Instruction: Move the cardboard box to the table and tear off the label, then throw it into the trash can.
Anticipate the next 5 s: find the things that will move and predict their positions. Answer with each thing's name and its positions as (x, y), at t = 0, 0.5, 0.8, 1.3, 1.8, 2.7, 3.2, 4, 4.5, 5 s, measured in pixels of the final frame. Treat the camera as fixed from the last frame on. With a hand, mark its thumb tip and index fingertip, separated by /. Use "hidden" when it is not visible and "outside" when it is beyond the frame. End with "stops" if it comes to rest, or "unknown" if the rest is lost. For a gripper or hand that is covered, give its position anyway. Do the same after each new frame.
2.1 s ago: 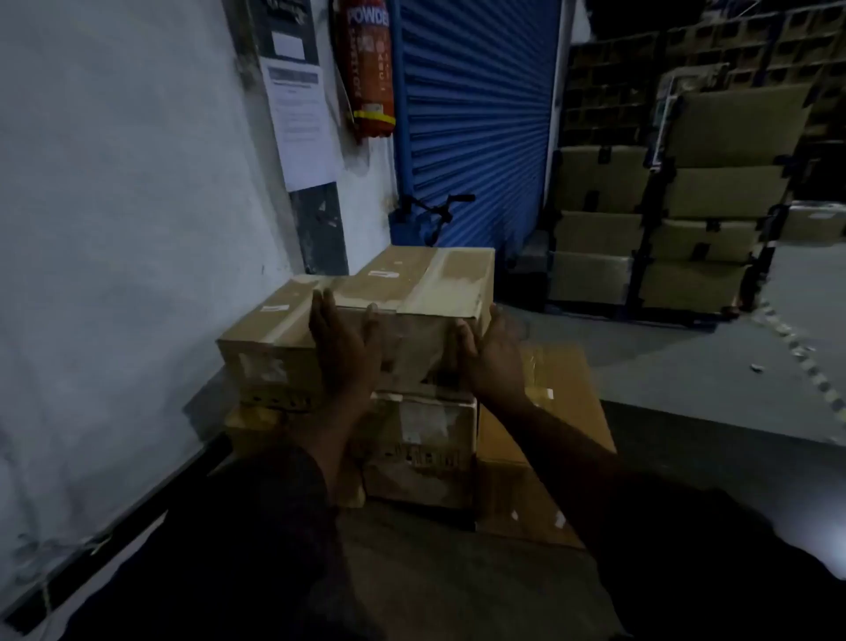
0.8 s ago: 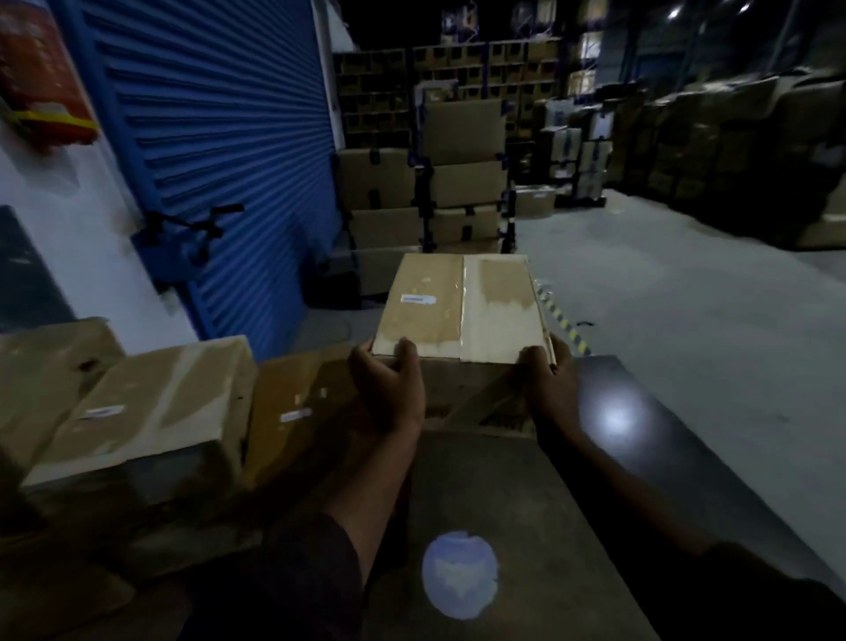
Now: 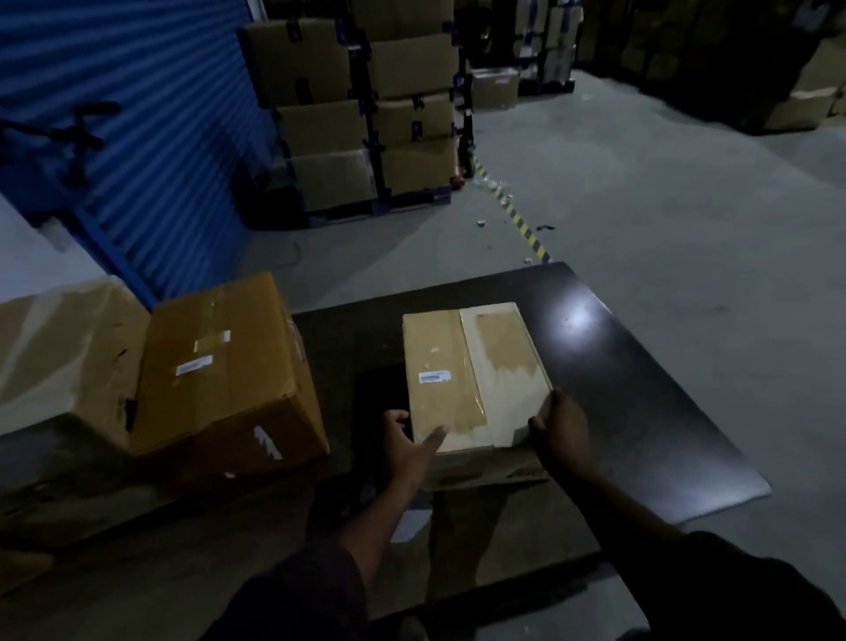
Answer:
small white barcode label: (434, 377) (434, 377) (398, 327) (414, 322) (415, 326) stops
left hand: (445, 430)/(410, 418) (428, 381)/(404, 380) stops
right hand: (531, 416)/(543, 401) (456, 387)/(460, 379) (446, 380)/(449, 369) (448, 381)/(451, 373) stops

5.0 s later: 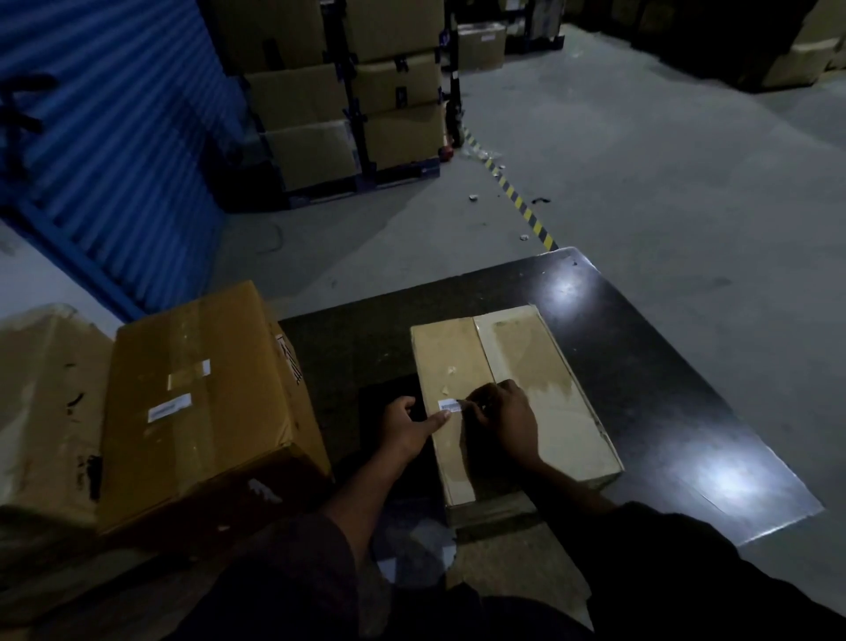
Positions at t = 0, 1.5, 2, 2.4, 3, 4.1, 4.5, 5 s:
pale taped cardboard box: (510, 410) (510, 411) (509, 411) (507, 411) (473, 406) stops
small white barcode label: (451, 404) (450, 407) (458, 412) (512, 414) (744, 599) outside hidden hidden
left hand: (447, 415)/(411, 400) (434, 410)/(415, 402) (435, 411)/(416, 402) (469, 420)/(466, 406) (738, 629)/(740, 618) outside outside outside
right hand: (468, 405)/(471, 403) (460, 412)/(466, 403) (470, 413)/(473, 411) (518, 417)/(517, 412) (757, 629)/(764, 636) outside outside outside

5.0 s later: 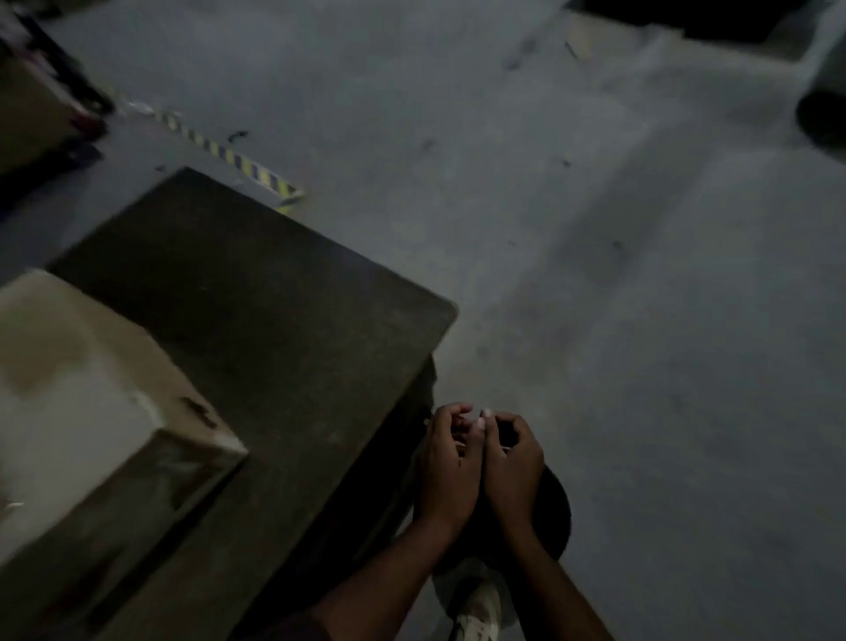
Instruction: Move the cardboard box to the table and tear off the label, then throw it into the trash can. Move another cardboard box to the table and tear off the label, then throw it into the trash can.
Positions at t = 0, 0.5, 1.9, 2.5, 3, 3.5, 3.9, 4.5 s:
pale taped cardboard box: (86, 443) (86, 443) (155, 267) (175, 213) (161, 194) (154, 193) stops
left hand: (481, 421)/(472, 412) outside (102, 282)/(11, 253) (140, 222)/(56, 196) (60, 218)/outside outside outside outside
right hand: (488, 417)/(482, 427) (46, 389)/(61, 379) (180, 233)/(175, 207) (162, 181)/(169, 175) (63, 197)/(66, 182) outside outside outside

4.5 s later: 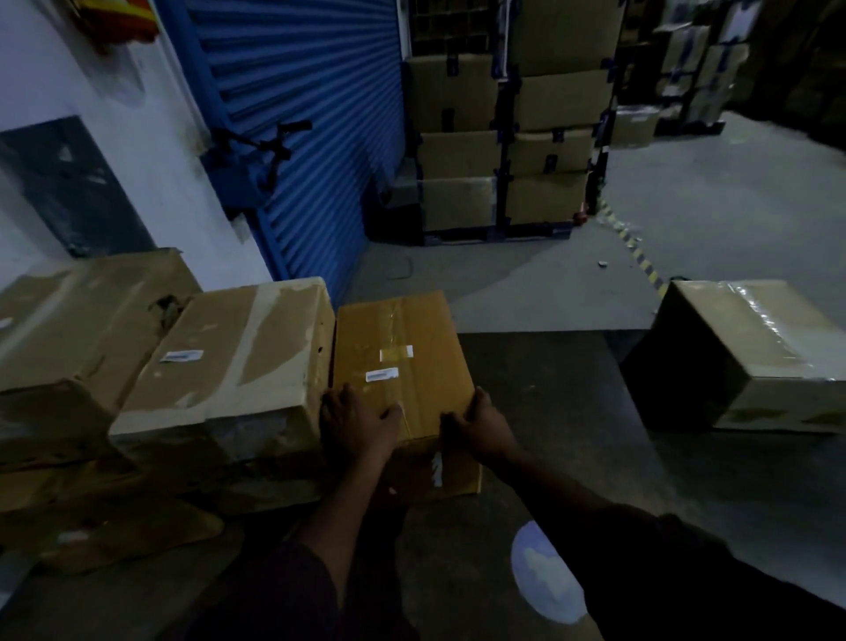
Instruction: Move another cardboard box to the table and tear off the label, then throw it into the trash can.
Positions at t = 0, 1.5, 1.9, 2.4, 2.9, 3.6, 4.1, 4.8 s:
orange-brown cardboard box: (402, 390) (665, 481) (661, 481) (680, 491) (689, 497) (661, 478) stops
small white barcode label: (382, 374) (382, 374) (382, 374) (695, 475) (719, 477) (712, 464) (697, 460) (695, 457)
left hand: (398, 404)/(346, 386) (705, 475)/(644, 464) (688, 450)/(635, 437) (674, 432)/(632, 425) (671, 432)/(627, 421) (659, 404)/(636, 389) (657, 408)/(644, 403) (659, 406)/(640, 400)
right hand: (446, 409)/(475, 382) outside (756, 490)/(749, 469) (715, 490)/(707, 463) (717, 485)/(711, 467) (741, 501)/(744, 474) (703, 460)/(694, 441) (702, 458)/(692, 438)

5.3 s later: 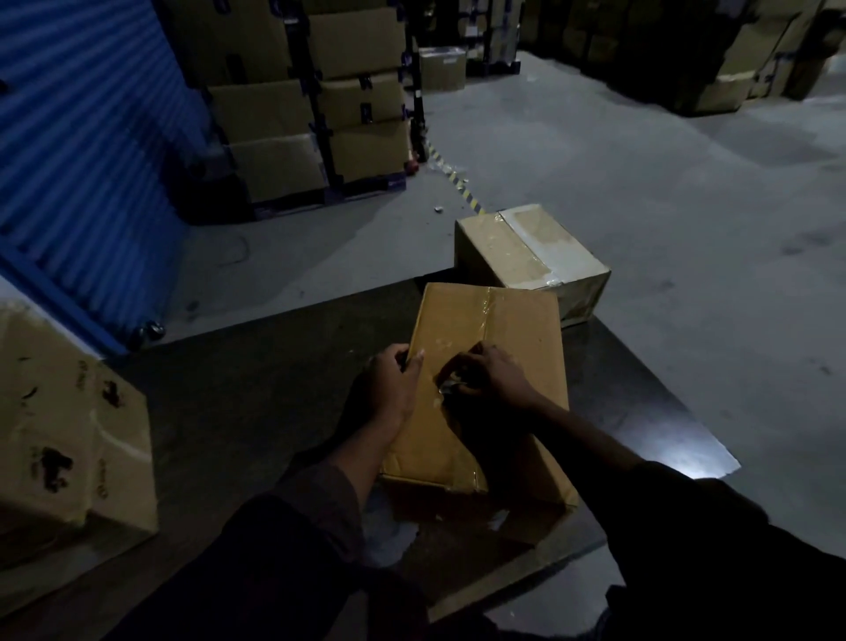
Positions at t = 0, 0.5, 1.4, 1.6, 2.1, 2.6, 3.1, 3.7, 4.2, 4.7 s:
small white barcode label: (449, 385) (449, 384) (450, 383) (449, 381) (448, 380) (449, 386) (449, 386) (462, 392) (464, 395) (468, 396)
left hand: (419, 349)/(411, 346) (418, 349)/(411, 346) (419, 349)/(409, 344) (419, 348)/(410, 344) (419, 348)/(411, 346) (420, 347)/(411, 346) (418, 349)/(409, 345) (421, 350)/(410, 345) (429, 357)/(425, 352) (439, 363)/(431, 359)
right hand: (452, 385)/(450, 368) (451, 387)/(447, 369) (454, 384)/(452, 363) (451, 383)/(447, 366) (464, 372)/(459, 352) (461, 383)/(456, 365) (458, 385)/(460, 374) (469, 402)/(468, 387) (465, 401)/(467, 387) (466, 405)/(466, 377)

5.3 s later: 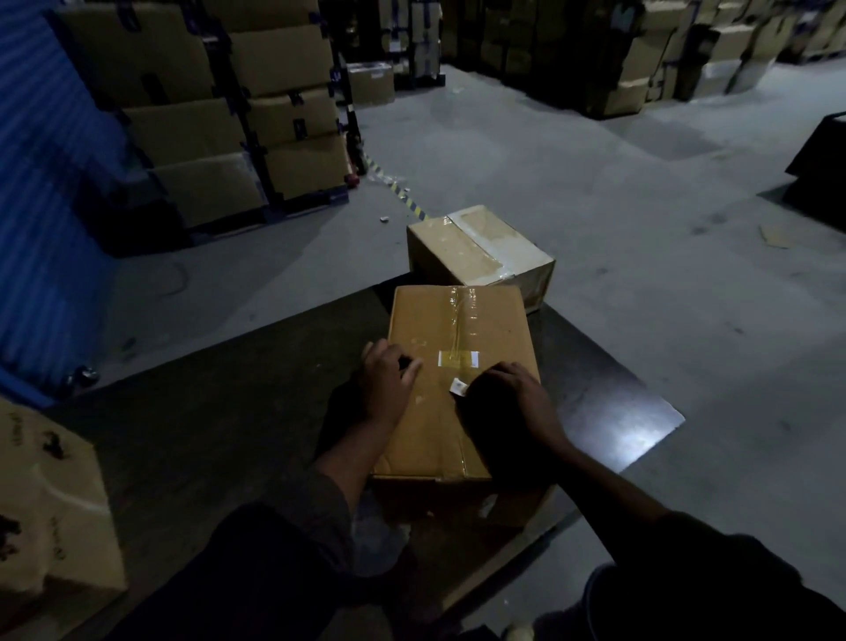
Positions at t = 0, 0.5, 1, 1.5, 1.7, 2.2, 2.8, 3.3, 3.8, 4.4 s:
orange-brown cardboard box: (459, 397) (461, 396) (428, 408) (428, 408) (428, 408) (428, 408) (428, 408) (428, 408) (436, 397) (392, 359)
small white barcode label: (459, 387) (489, 397) (611, 461) (726, 591) (715, 624) (663, 631) hidden hidden hidden hidden
left hand: (417, 361)/(409, 362) (415, 360)/(408, 359) (582, 435)/(576, 436) (696, 580)/(689, 582) (682, 593)/(687, 598) (658, 618)/(655, 615) (697, 546)/(693, 550) (639, 368)/(636, 359) (408, 372)/(367, 358) (354, 347)/(316, 335)
right hand: (477, 399)/(473, 385) (497, 395)/(498, 388) (621, 464)/(626, 461) (738, 598)/(739, 600) (728, 631)/(731, 636) (671, 637)/(672, 638) (700, 555)/(696, 556) (635, 387)/(627, 387) (493, 383)/(514, 353) (430, 342)/(431, 334)

